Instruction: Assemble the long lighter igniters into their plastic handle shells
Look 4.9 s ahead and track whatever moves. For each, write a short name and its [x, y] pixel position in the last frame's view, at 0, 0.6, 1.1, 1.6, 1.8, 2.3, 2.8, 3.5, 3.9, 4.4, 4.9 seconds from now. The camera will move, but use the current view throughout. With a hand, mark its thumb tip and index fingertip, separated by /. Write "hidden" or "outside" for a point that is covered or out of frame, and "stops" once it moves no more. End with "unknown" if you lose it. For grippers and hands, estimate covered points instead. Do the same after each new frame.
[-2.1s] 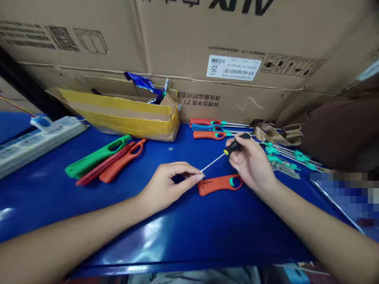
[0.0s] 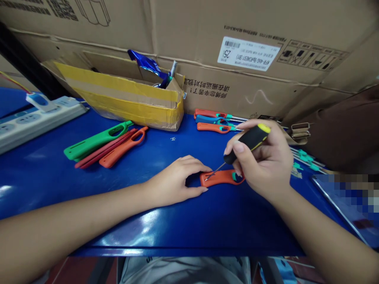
black and yellow screwdriver: [234, 154] [233, 156] [235, 157] [234, 157] [234, 158] [233, 159] [233, 159] [233, 161] [237, 166] [234, 164] [233, 163]
right hand: [233, 141]/[240, 131] [230, 148]/[237, 133] [228, 152]/[237, 135] [227, 153]/[236, 137] [227, 153]/[239, 129] [224, 161]/[237, 130] [227, 159]/[239, 129] [230, 163]/[238, 128] [230, 162]/[231, 145] [238, 167]/[237, 135] [248, 162]/[237, 130]

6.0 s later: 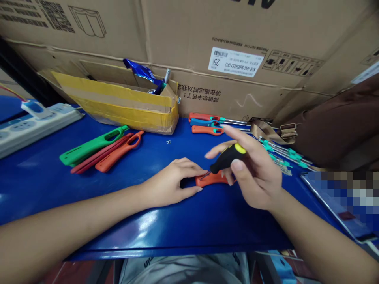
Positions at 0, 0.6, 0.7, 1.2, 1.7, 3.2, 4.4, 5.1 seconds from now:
left hand: [200, 189]/[209, 179] [199, 167]/[208, 170] [196, 163]/[208, 170] [202, 177]/[205, 177] [200, 176]/[200, 178] [203, 191]/[209, 177] stops
right hand: [231, 164]/[223, 131] [230, 170]/[225, 150] [231, 171]/[223, 150] [230, 172]/[222, 151] [230, 168]/[231, 138] [225, 161]/[220, 140] [216, 161]/[218, 142] [228, 156]/[220, 135]

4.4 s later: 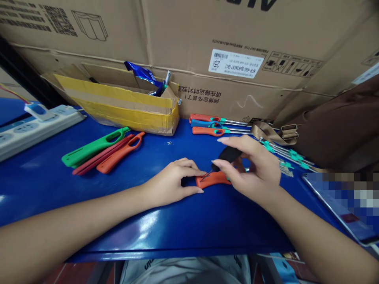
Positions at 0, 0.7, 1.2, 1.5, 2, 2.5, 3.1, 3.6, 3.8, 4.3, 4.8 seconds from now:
black and yellow screwdriver: [220, 162] [225, 163] [229, 167] [226, 165] [227, 170] [225, 167] [231, 164] [253, 137] [270, 124] [304, 121] [300, 124]
orange long lighter: [224, 178] [225, 177] [222, 178] [223, 177] [213, 184] [216, 181] [221, 181] [218, 179] [218, 164] [220, 117] [218, 117]
left hand: [204, 193]/[209, 177] [203, 191]/[208, 178] [203, 190]/[209, 178] [202, 190]/[208, 179] [202, 188]/[207, 184] [204, 189]/[209, 181] [197, 195]/[203, 182] [201, 185]/[212, 171] [206, 165]/[213, 161] [210, 116]/[214, 114] [208, 118]/[215, 113]
right hand: [217, 162]/[218, 143] [228, 158]/[220, 137] [220, 170]/[222, 153] [226, 168]/[219, 154] [213, 179]/[217, 163] [218, 173]/[213, 155] [233, 155]/[235, 133] [261, 128]/[266, 135] [278, 120]/[278, 126] [280, 125]/[282, 120] [276, 128]/[277, 124]

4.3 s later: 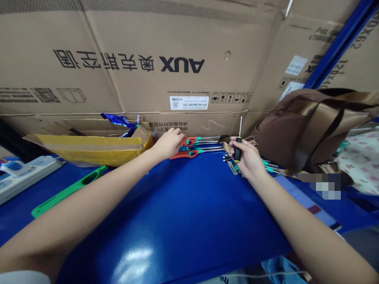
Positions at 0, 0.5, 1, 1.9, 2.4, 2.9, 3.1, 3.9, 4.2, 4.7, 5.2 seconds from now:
black and yellow screwdriver: [239, 140] [237, 142] [236, 143] [242, 154] [241, 158] [241, 163] stops
orange long lighter: [191, 141] [191, 141] [191, 149] stops
orange handle shell half: [93, 195] [93, 195] [93, 195] [93, 195] hidden hidden hidden [160, 199] [161, 200] [174, 196] [181, 204]
left hand: [181, 143]/[186, 140] [182, 144]/[187, 138] [192, 163]/[196, 154] [185, 181]/[191, 175] [146, 178]/[147, 176] [117, 178]/[115, 174] [116, 179]/[116, 175] [172, 214]/[184, 194] [152, 203]/[162, 188] [172, 203]/[175, 186] [171, 199]/[173, 179]
right hand: [231, 143]/[232, 138] [229, 146]/[230, 141] [229, 147]/[230, 143] [240, 160]/[241, 157] [239, 156]/[236, 152] [210, 161]/[207, 162] [212, 161]/[208, 161] [204, 177]/[202, 177] [202, 176]/[198, 175] [187, 192]/[185, 191] [190, 189]/[190, 190]

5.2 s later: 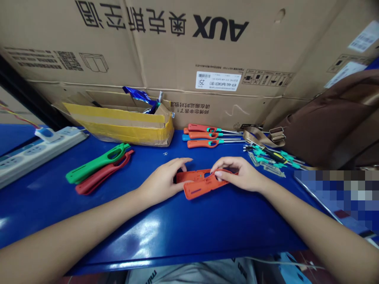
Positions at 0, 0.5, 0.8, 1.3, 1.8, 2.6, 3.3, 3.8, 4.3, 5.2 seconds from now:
black and yellow screwdriver: [272, 153] [272, 153] [272, 153] [272, 153] [272, 153] [243, 149] [227, 147] [221, 153] stops
orange handle shell half: [197, 174] [197, 173] [199, 172] [201, 169] [202, 168] stops
metal igniter rod with wires: hidden hidden hidden hidden hidden hidden hidden hidden [279, 152] [279, 135]
left hand: [191, 181]/[193, 162] [191, 175]/[193, 166] [190, 191]/[200, 183] [192, 193]/[204, 177] [191, 188]/[203, 175] [191, 190]/[202, 178] [192, 191]/[204, 180] [192, 192]/[205, 181] [191, 191]/[202, 181] [190, 192]/[201, 181]
right hand: [213, 173]/[211, 174] [209, 184]/[207, 178] [214, 180]/[213, 178] [217, 181]/[216, 180] [217, 177]/[217, 178] [249, 145]/[245, 141] [233, 150]/[229, 148] [254, 146]/[252, 145] [277, 159]/[272, 157] [279, 138]/[277, 136]

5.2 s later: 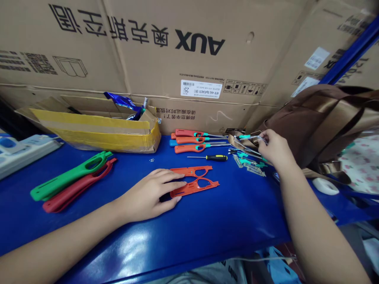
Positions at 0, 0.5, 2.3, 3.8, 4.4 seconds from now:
orange handle shell half: [194, 187] [194, 187] [194, 187] [186, 197] [183, 189]
metal igniter rod with wires: [258, 139] [251, 143] [256, 133] [206, 175] [202, 176]
right hand: [259, 141]/[257, 139] [246, 144]/[246, 143] [259, 132]/[257, 136] [202, 179]/[203, 178] [205, 178]/[204, 179]

